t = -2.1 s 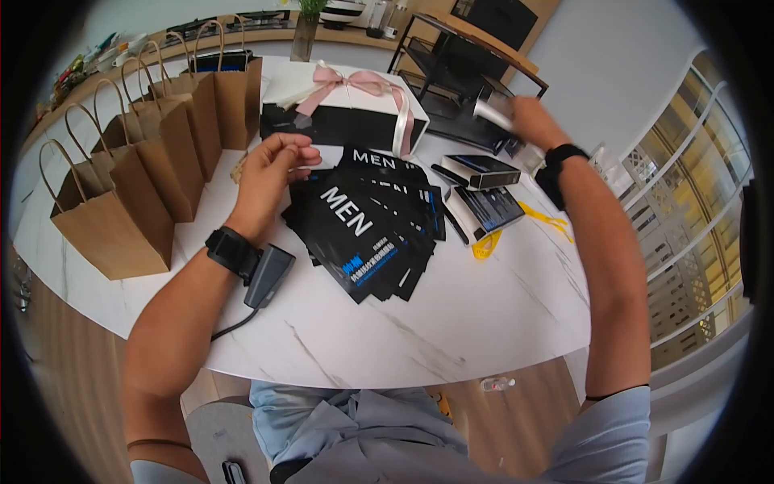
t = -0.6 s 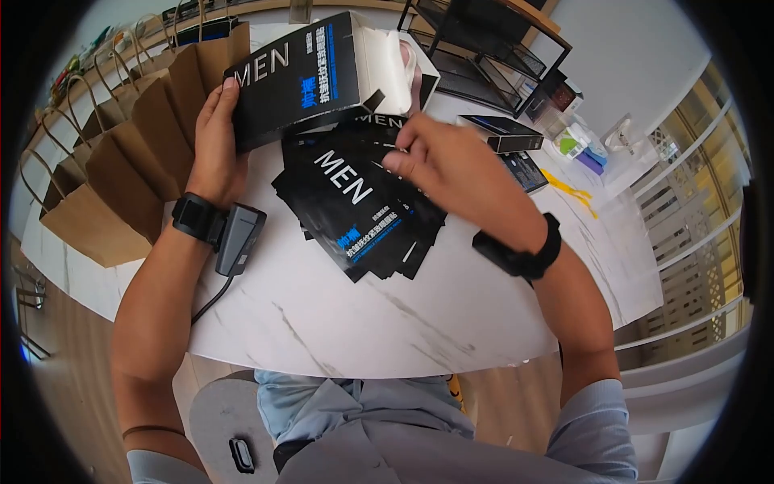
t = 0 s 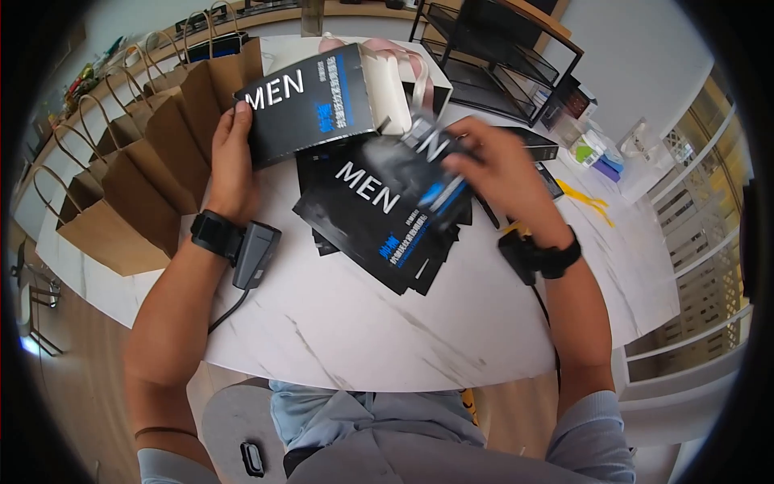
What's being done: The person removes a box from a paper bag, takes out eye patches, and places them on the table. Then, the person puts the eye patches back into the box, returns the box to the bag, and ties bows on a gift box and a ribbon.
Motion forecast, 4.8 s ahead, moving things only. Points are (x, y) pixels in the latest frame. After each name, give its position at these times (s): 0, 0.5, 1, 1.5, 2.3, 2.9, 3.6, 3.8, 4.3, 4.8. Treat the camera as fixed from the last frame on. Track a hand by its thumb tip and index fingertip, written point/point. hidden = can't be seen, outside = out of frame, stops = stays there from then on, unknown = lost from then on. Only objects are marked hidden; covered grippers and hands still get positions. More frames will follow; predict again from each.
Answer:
black MEN eye patch box: (312, 104) (316, 115) (329, 135) (332, 130) (318, 112) (308, 114) (324, 134) (332, 141) (340, 142) (339, 138)
black MEN eye patch sachet: (417, 167) (467, 99) (450, 156) (424, 135) hidden hidden hidden hidden hidden hidden
black MEN eye patch sachet: (371, 219) (371, 219) (371, 219) (371, 219) (371, 219) (440, 155) (465, 162) (455, 166) (417, 141) hidden
left hand: (244, 101)/(260, 101) (252, 102)/(269, 107) (267, 104)/(281, 103) (262, 101)/(274, 96) (246, 110)/(267, 104) (246, 111)/(268, 108) (262, 107)/(283, 109) stops
right hand: (447, 166)/(450, 134) (516, 97)/(517, 76) (478, 138)/(467, 116) (450, 139)/(449, 130) (407, 176)/(418, 185) (459, 153)/(462, 125) (491, 153)/(476, 116) (478, 158)/(478, 136) (449, 135)/(448, 121) (425, 128)/(437, 119)

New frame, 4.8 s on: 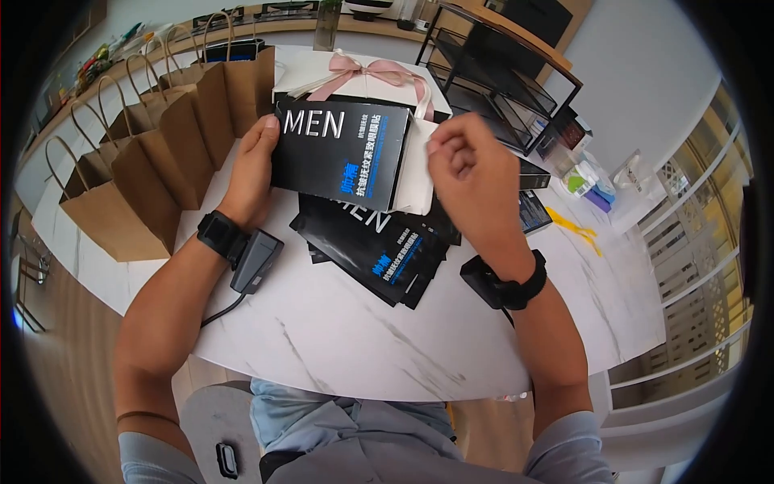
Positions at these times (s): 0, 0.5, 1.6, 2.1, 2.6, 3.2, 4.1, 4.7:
black MEN eye patch box: (342, 152) (344, 159) (323, 118) (319, 115) (322, 120) (334, 136) (337, 138) (318, 115)
black MEN eye patch sachet: (366, 244) (366, 244) (366, 244) (392, 200) (460, 128) (450, 166) hidden hidden
left hand: (274, 117)/(297, 122) (278, 118)/(301, 122) (257, 108)/(279, 106) (254, 109)/(274, 107) (255, 109)/(275, 110) (266, 106)/(285, 105) (271, 108)/(294, 111) (249, 109)/(267, 109)
right hand: (424, 151)/(436, 143) (413, 180)/(405, 132) (412, 202)/(422, 180) (428, 210)/(437, 189) (499, 139)/(500, 123) (476, 146)/(470, 131) (407, 153)/(408, 151) (388, 237)/(404, 191)

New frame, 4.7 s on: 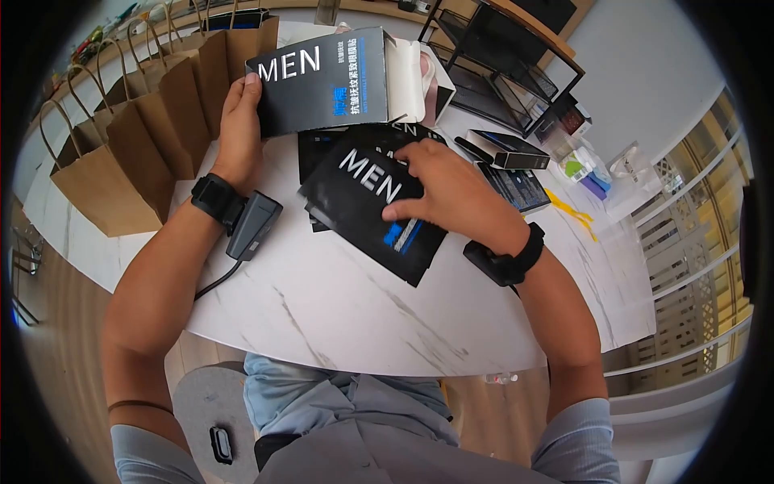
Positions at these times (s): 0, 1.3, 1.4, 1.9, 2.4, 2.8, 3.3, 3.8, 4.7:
black MEN eye patch box: (322, 83) (325, 90) (328, 96) (339, 112) (344, 113) (331, 96) (327, 93) (331, 99) (347, 119)
black MEN eye patch sachet: (369, 200) (453, 117) (454, 129) (444, 139) hidden hidden hidden hidden hidden
black MEN eye patch sachet: hidden (388, 213) (388, 213) (388, 213) (388, 213) (388, 213) (414, 184) (454, 137) hidden
left hand: (252, 75)/(270, 77) (256, 76)/(272, 79) (262, 76)/(276, 79) (278, 76)/(294, 78) (277, 77)/(295, 80) (265, 78)/(280, 80) (261, 78)/(274, 80) (265, 76)/(280, 80) (284, 80)/(303, 84)
right hand: (391, 206)/(407, 161) (484, 125)/(487, 107) (486, 129)/(484, 111) (449, 119)/(456, 89) (415, 118)/(413, 111) (420, 169)/(426, 157) (435, 180)/(445, 146) (480, 124)/(478, 96) (416, 132)/(416, 130)

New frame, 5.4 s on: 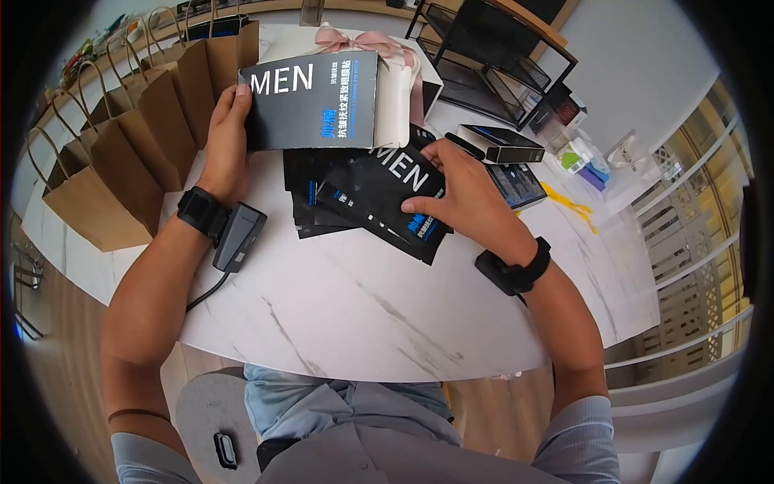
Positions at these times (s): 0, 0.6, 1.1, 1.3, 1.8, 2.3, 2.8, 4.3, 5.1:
black MEN eye patch box: (312, 102) (312, 104) (313, 106) (317, 111) (324, 117) (320, 113) (317, 109) (331, 127) (321, 118)
black MEN eye patch sachet: (395, 191) (446, 110) (437, 133) (434, 142) (429, 148) (389, 114) hidden hidden hidden
black MEN eye patch sachet: (366, 215) (366, 215) (366, 215) (366, 215) (366, 215) (366, 215) (366, 215) (433, 150) hidden
left hand: (244, 84)/(262, 86) (244, 86)/(260, 87) (246, 86)/(263, 88) (250, 84)/(269, 85) (255, 85)/(272, 88) (252, 86)/(271, 90) (249, 89)/(267, 91) (263, 87)/(281, 91) (257, 89)/(276, 92)
right hand: (406, 209)/(426, 164) (483, 109)/(489, 85) (470, 126)/(468, 103) (450, 134)/(446, 114) (448, 137)/(440, 114) (435, 103)/(428, 93) (411, 200)/(432, 164) (439, 150)/(427, 110) (421, 148)/(426, 143)

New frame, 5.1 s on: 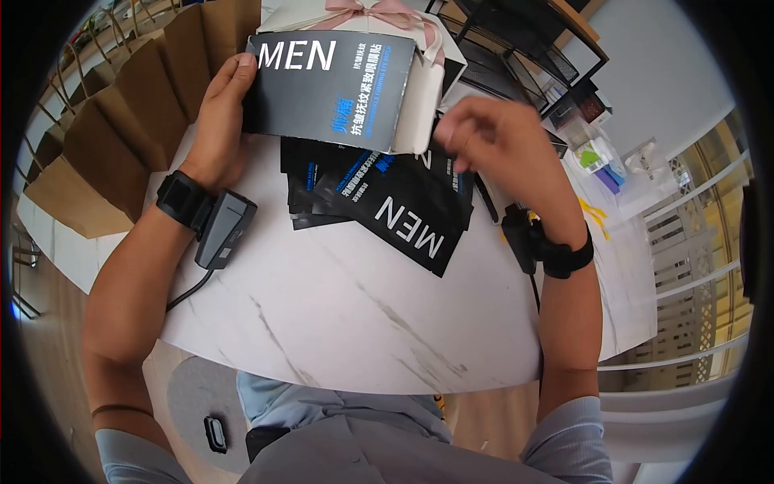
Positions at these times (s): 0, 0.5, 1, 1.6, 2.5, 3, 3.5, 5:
black MEN eye patch box: (327, 91) (310, 70) (313, 75) (328, 98) (332, 110) (340, 103) (339, 90) (330, 84)
black MEN eye patch sachet: (398, 211) (429, 162) (473, 109) (469, 146) (478, 157) (452, 148) hidden hidden
black MEN eye patch sachet: hidden hidden (400, 194) (400, 194) (400, 194) (400, 194) (400, 194) (473, 129)
left hand: (253, 57)/(276, 60) (234, 51)/(254, 48) (237, 53)/(258, 56) (256, 53)/(278, 57) (260, 56)/(284, 60) (263, 56)/(286, 60) (253, 53)/(278, 60) (249, 52)/(271, 54)
right hand: (442, 134)/(448, 128) (467, 154)/(467, 125) (503, 106)/(499, 88) (495, 138)/(484, 119) (496, 141)/(489, 126) (456, 102)/(453, 104) (421, 96)/(415, 95) (498, 110)/(496, 105)

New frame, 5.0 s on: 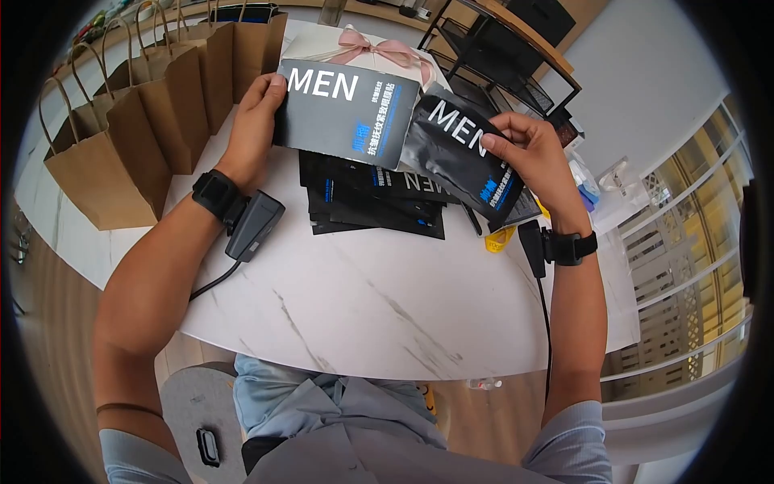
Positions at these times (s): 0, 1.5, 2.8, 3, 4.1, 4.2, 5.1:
black MEN eye patch box: (346, 113) (345, 116) (336, 111) (338, 112) (343, 121) (340, 114) (339, 90)
black MEN eye patch sachet: (404, 180) (404, 180) (455, 150) (455, 163) hidden hidden hidden
right hand: (483, 139)/(482, 135) (434, 151)/(436, 153) (477, 139)/(480, 134) (474, 139)/(473, 136) (418, 134)/(410, 129) (422, 129)/(413, 121) (363, 133)/(396, 47)

